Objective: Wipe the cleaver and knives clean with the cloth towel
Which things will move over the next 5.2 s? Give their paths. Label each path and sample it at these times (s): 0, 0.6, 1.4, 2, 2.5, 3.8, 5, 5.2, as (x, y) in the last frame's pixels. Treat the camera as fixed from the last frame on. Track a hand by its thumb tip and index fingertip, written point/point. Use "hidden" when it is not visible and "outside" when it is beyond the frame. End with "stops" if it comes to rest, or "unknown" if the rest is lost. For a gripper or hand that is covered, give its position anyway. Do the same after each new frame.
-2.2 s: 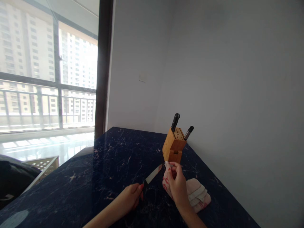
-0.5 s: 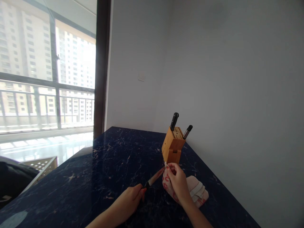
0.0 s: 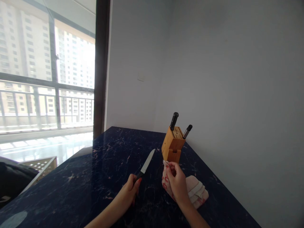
small black-handled knife: (143, 170) (147, 175) (148, 183) (149, 181) stops
pink patterned cloth towel: (186, 189) (186, 189) (181, 192) (181, 192) (181, 192) (187, 189) (182, 190) (182, 191)
left hand: (141, 178)/(138, 185) (142, 184)/(139, 187) (143, 189)/(142, 190) stops
right hand: (167, 166)/(167, 165) (166, 167)/(164, 166) (154, 183)/(150, 180) (154, 185)/(150, 183) (154, 185)/(150, 184) (167, 167)/(167, 169) (154, 182)/(152, 181) (154, 184)/(150, 182)

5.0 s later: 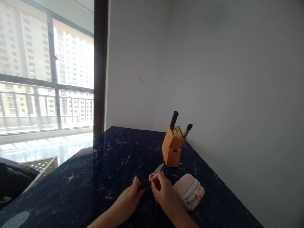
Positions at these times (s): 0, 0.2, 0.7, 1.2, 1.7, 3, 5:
small black-handled knife: (150, 180) (149, 180) (151, 182) (145, 170) (134, 169) (135, 178) (139, 182)
left hand: (143, 189)/(141, 190) (143, 189)/(142, 190) (143, 190)/(143, 188) (141, 177)/(140, 181) (141, 174)/(144, 171) (140, 175)/(139, 185) (141, 182)/(141, 193)
right hand: (154, 181)/(152, 181) (154, 183)/(150, 181) (157, 176)/(155, 176) (166, 167)/(166, 169) (142, 193)/(145, 187) (159, 176)/(156, 176) (154, 187)/(148, 183)

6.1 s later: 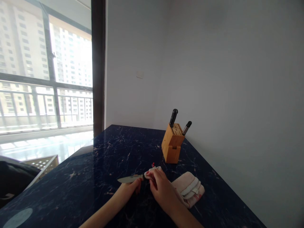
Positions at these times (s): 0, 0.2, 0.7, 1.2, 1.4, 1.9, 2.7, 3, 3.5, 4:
pink patterned cloth towel: (182, 187) (183, 187) (181, 185) (182, 185) (184, 185) (184, 186) (182, 186) (182, 185) (186, 188) (191, 187)
right hand: (154, 182)/(148, 177) (156, 179)/(150, 175) (155, 183)/(149, 179) (156, 181)/(150, 177) (158, 180)/(153, 176) (157, 182)/(151, 179) (155, 183)/(150, 182) (156, 180)/(151, 178) (157, 179)/(152, 176) (163, 173)/(159, 173)

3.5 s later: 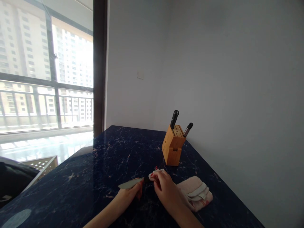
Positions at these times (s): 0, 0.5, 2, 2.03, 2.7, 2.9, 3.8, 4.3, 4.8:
small black-handled knife: (141, 181) (141, 180) (137, 177) (137, 177) (141, 169) (144, 169) (134, 173) (138, 178) (137, 177)
pink patterned cloth towel: (188, 192) (193, 191) (190, 196) (190, 196) (190, 196) (190, 196) (190, 195) (180, 193) (177, 193)
left hand: (142, 180)/(140, 193) (142, 179)/(141, 193) (135, 176)/(134, 191) (135, 177)/(134, 191) (136, 170)/(135, 188) (140, 172)/(139, 180) (135, 170)/(135, 179) (142, 177)/(141, 189) (141, 179)/(144, 182)
right hand: (158, 182)/(152, 179) (164, 176)/(159, 175) (150, 184)/(149, 177) (149, 184)/(149, 177) (156, 178)/(151, 178) (158, 178)/(152, 177) (162, 187)/(157, 182) (151, 184)/(147, 183) (150, 188)/(144, 183)

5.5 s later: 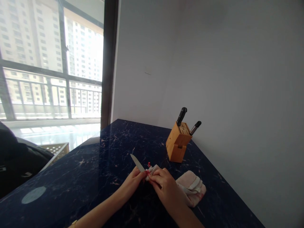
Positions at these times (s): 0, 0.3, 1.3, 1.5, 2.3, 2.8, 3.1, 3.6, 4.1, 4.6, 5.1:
small black-handled knife: (144, 170) (145, 170) (144, 171) (145, 171) (132, 159) (154, 163) (190, 142) (204, 124) (202, 125) (186, 128) (186, 128)
left hand: (147, 169)/(148, 172) (147, 168)/(147, 173) (148, 170)/(149, 175) (148, 170)/(149, 174) (134, 156)/(133, 165) (149, 170)/(148, 183) (152, 174)/(148, 189) (151, 170)/(149, 189) (153, 171)/(149, 190) stops
right hand: (153, 179)/(147, 179) (155, 176)/(150, 178) (157, 183)/(150, 184) (157, 185)/(151, 183) (160, 185)/(157, 177) (171, 161)/(168, 158) (211, 141)/(204, 139) (219, 117)/(212, 119) (216, 118)/(210, 119) (192, 117)/(193, 115) (195, 124)/(194, 127)

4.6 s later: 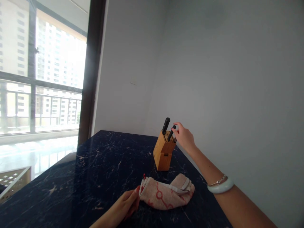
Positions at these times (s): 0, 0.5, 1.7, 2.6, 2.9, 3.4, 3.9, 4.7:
pink patterned cloth towel: (167, 194) (167, 194) (167, 194) (167, 194) (167, 194) (170, 192) (175, 190) (172, 191)
large knife with black and steel handle: (175, 140) (175, 139) (201, 121) (130, 178) (122, 167) (130, 175) (140, 186) (142, 186)
left hand: (141, 185)/(137, 207) (140, 186)/(137, 207) (139, 187)/(137, 207) (136, 179)/(142, 181) (128, 172)/(130, 172) (127, 177)/(127, 185) (135, 195)/(136, 198) (135, 197)/(136, 199)
right hand: (174, 128)/(175, 125) (177, 133)/(176, 136) (206, 114)/(207, 113) (142, 189)/(140, 183) (146, 188)/(142, 181) (147, 195)/(144, 194) (150, 186)/(148, 187) (145, 191)/(141, 194)

